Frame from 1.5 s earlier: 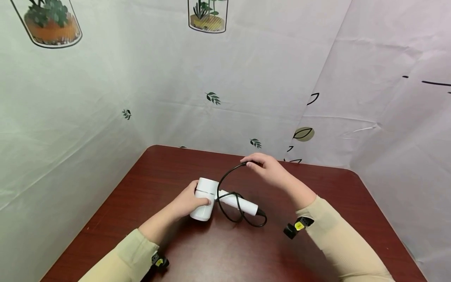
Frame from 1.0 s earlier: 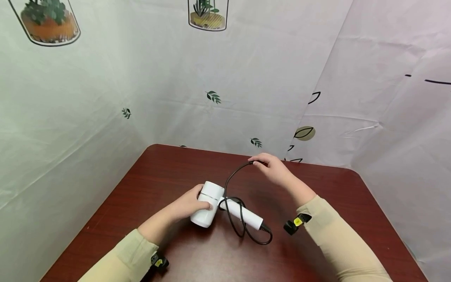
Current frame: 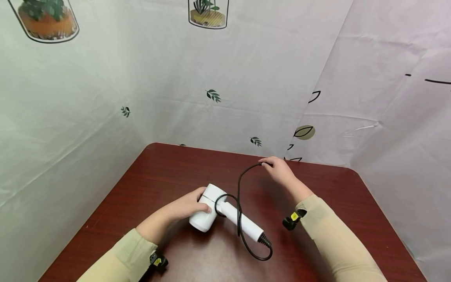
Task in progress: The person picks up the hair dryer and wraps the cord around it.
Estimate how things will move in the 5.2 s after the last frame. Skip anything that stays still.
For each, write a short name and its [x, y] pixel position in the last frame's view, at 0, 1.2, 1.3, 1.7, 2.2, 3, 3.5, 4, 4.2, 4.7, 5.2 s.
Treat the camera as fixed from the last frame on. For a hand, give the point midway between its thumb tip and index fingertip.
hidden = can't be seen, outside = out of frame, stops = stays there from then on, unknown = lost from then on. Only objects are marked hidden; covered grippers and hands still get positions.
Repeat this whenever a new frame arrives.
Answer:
white hair dryer with black cord: [221, 208] [220, 209] [221, 209] [221, 213] [220, 214] [220, 210] [220, 194] [219, 186] [216, 180] [207, 172] [201, 168]
left hand: [207, 205] [204, 206] [205, 207] [206, 210] [206, 211] [206, 206] [203, 194] [202, 187] [199, 184] [192, 178] [187, 174]
right hand: [258, 164] [276, 163] [278, 162] [284, 161] [291, 164] [294, 168] [297, 173] [299, 177] [299, 179] [292, 188] [286, 196]

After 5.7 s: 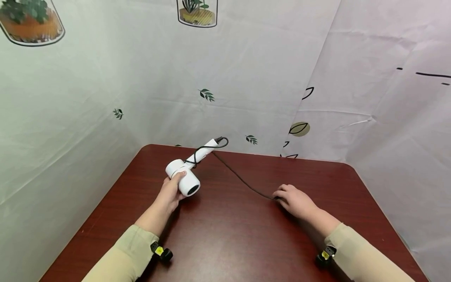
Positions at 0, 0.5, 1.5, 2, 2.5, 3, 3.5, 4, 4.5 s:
white hair dryer with black cord: [190, 167] [189, 168] [199, 174] [206, 180] [211, 187] [217, 197] [222, 206] stops
left hand: [175, 173] [174, 175] [182, 179] [190, 182] [196, 185] [202, 193] [207, 200] stops
right hand: [274, 201] [256, 215] [227, 203] [224, 183] [231, 165] [239, 156] [247, 155] [247, 160] [249, 171]

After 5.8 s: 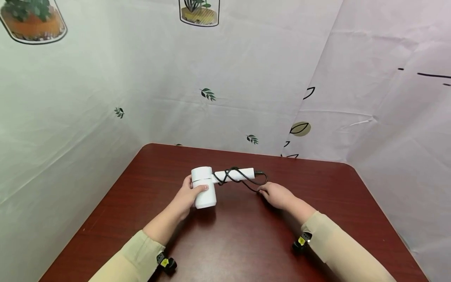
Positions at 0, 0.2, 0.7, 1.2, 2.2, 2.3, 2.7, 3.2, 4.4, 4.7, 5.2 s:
white hair dryer with black cord: [216, 179] [213, 178] [208, 177] [206, 177] [213, 186] [214, 190] [216, 190] [216, 190] [216, 187] [219, 187] [224, 187]
left hand: [198, 182] [196, 181] [191, 180] [189, 180] [195, 187] [196, 188] [199, 189] [199, 189] [199, 187] [202, 187] [208, 187]
right hand: [256, 194] [255, 199] [254, 203] [255, 197] [255, 174] [255, 173] [252, 174] [250, 180] [252, 187] [254, 190] [259, 192]

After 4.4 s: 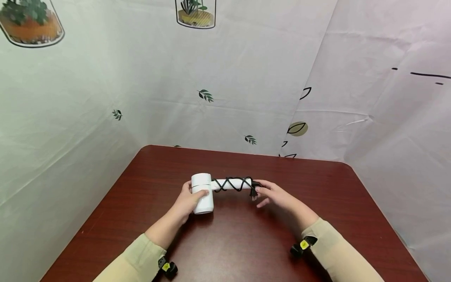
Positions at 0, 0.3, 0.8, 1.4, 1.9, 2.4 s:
white hair dryer with black cord: [214, 187] [218, 188] [223, 188] [228, 188] [231, 186] [234, 184]
left hand: [197, 188] [200, 188] [206, 187] [213, 188] [215, 182] [218, 181]
right hand: [251, 187] [253, 190] [257, 192] [262, 194] [265, 192] [267, 188]

